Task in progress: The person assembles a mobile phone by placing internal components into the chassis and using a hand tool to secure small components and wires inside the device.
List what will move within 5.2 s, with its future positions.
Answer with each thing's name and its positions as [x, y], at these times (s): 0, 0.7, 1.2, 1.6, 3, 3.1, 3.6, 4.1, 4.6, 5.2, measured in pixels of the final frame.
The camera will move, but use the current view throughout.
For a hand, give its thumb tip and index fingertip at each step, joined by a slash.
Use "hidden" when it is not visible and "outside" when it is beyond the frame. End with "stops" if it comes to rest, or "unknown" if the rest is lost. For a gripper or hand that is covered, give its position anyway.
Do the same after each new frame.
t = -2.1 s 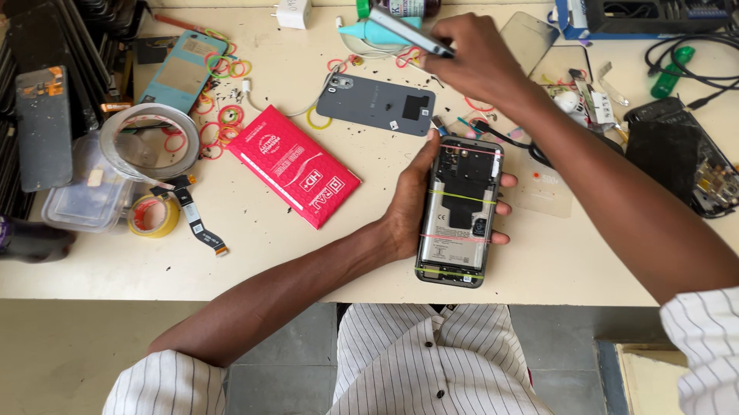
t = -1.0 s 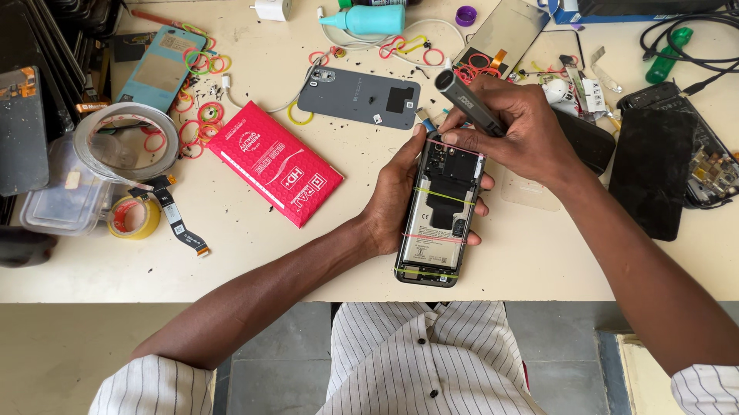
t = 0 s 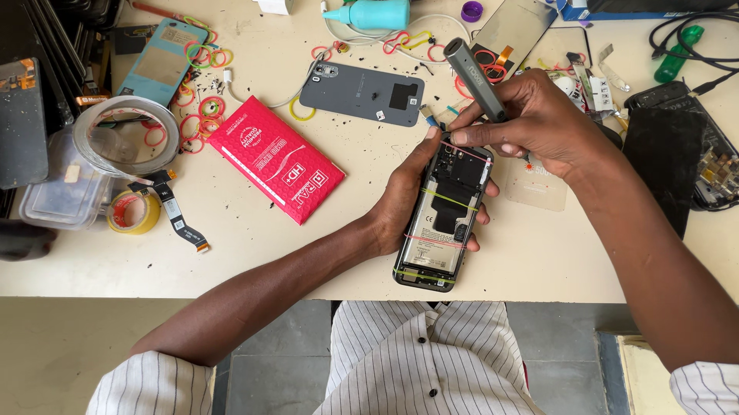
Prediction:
opened smartphone with rubber bands: [442, 214] [435, 209] [434, 205] [434, 207] [434, 207] [435, 207] [436, 209] [436, 210] [436, 207] [434, 199]
grey pen-style electric screwdriver: [483, 90] [485, 78] [553, 57] [550, 60] [561, 64] [563, 64] [560, 66] [560, 67] [528, 46] [339, 8]
left hand: [428, 126]/[486, 157] [422, 122]/[468, 133] [422, 117]/[463, 130] [424, 117]/[465, 129] [412, 111]/[468, 127] [411, 111]/[469, 127] [405, 109]/[468, 127] [406, 111]/[470, 131] [413, 116]/[468, 126] [410, 116]/[453, 125]
right hand: [462, 143]/[459, 127] [478, 111]/[463, 73] [498, 93]/[525, 64] [494, 96]/[518, 67] [485, 107]/[509, 86] [486, 109]/[509, 85] [486, 110]/[507, 86] [485, 110]/[507, 87] [489, 65]/[504, 23] [353, 47]/[358, 38]

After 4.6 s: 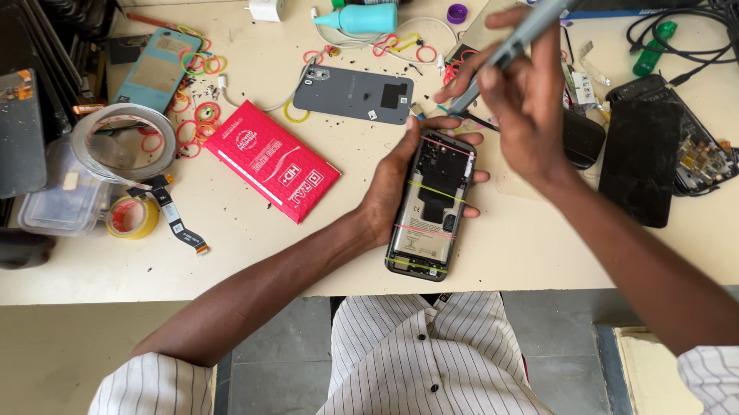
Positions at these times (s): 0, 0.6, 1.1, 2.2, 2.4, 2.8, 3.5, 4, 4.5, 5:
grey pen-style electric screwdriver: [514, 48] [334, 15] [320, 25] [457, 111] [452, 115] [436, 132] [438, 118] [444, 102] [442, 102] [445, 92]
left hand: [407, 117]/[461, 126] [404, 118]/[446, 126] [408, 117]/[462, 130] [409, 115]/[466, 135] [398, 113]/[460, 139] [396, 112]/[466, 144] [394, 113]/[466, 134] [397, 116]/[473, 127] [399, 116]/[473, 129] [392, 114]/[463, 134]
right hand: [478, 67]/[491, 27] [348, 53]/[353, 44] [345, 54]/[354, 31] [437, 141]/[444, 126] [433, 142]/[436, 125] [426, 150]/[425, 128] [427, 151]/[426, 133] [433, 150]/[435, 136] [432, 152]/[433, 138] [449, 136]/[437, 112]

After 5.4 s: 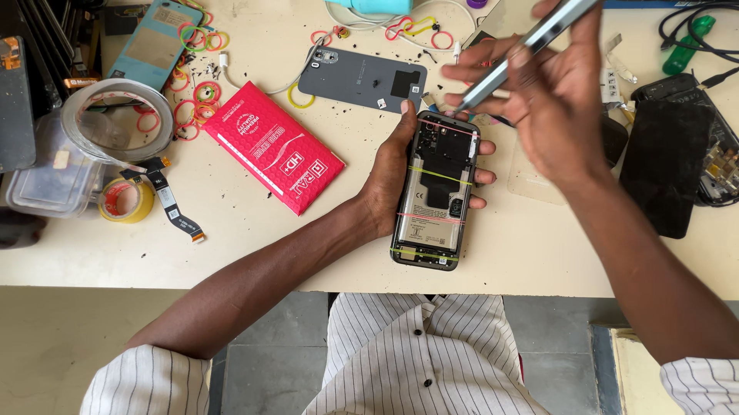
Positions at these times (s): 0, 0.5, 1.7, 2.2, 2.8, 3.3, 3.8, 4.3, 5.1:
grey pen-style electric screwdriver: [525, 51] [520, 58] [537, 55] [557, 45] [593, 40] [591, 46] [585, 45] [605, 30] [498, 72]
left hand: [401, 101]/[470, 119] [402, 99]/[483, 126] [404, 101]/[475, 131] [404, 98]/[474, 126] [417, 91]/[481, 112] [411, 92]/[482, 112] [409, 90]/[475, 108] [417, 94]/[484, 119] [428, 99]/[502, 126]
right hand: [519, 43]/[541, 2] [489, 80]/[504, 54] [475, 96]/[498, 67] [477, 92]/[499, 71] [495, 90]/[518, 58] [495, 95]/[515, 61] [487, 94]/[511, 69] [504, 87]/[521, 44] [484, 101]/[503, 64]

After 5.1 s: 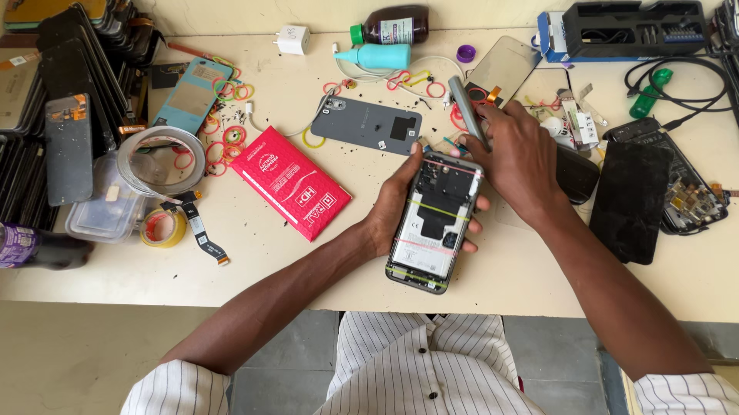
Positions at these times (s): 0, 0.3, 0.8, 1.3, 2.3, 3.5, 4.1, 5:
opened smartphone with rubber bands: [434, 222] [445, 238] [409, 184] [429, 189] [426, 160] [424, 150] [392, 139] [383, 137]
flat metal pry tool with green lettering: [570, 120] [570, 120] [570, 120] [570, 120] [572, 124] [542, 87] [495, 127] [492, 151]
left hand: [416, 141]/[478, 163] [468, 209]/[478, 196] [392, 145]/[396, 130] [393, 122]/[418, 123] [436, 162]/[438, 144] [440, 174]/[428, 134] [411, 145]/[393, 126] [410, 150]/[381, 122]
right hand: [466, 141]/[480, 111] [479, 118]/[483, 102] [466, 196]/[439, 180] [483, 134]/[460, 137] [554, 96]/[574, 97] [554, 59]/[546, 46] [464, 138]/[450, 132] [443, 172]/[448, 152]

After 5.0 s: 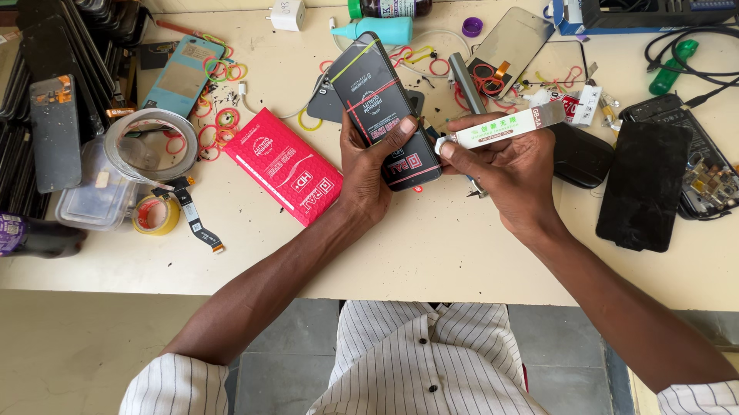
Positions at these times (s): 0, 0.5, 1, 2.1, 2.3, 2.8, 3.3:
opened smartphone with rubber bands: [382, 112] [382, 111] [389, 114] [398, 115] [399, 117] [402, 121] [405, 120]
flat metal pry tool with green lettering: [502, 127] [503, 147] [486, 140] [511, 108] stops
left hand: [412, 126]/[381, 96] [418, 132]/[381, 98] [416, 133]/[389, 98] [430, 137]/[395, 99] [432, 138]/[395, 100] stops
right hand: [447, 150]/[453, 128] [445, 156]/[454, 146] [454, 157]/[453, 144] [497, 120]/[506, 105] [454, 162]/[450, 147] [450, 170]/[449, 149] [453, 162]/[450, 150]

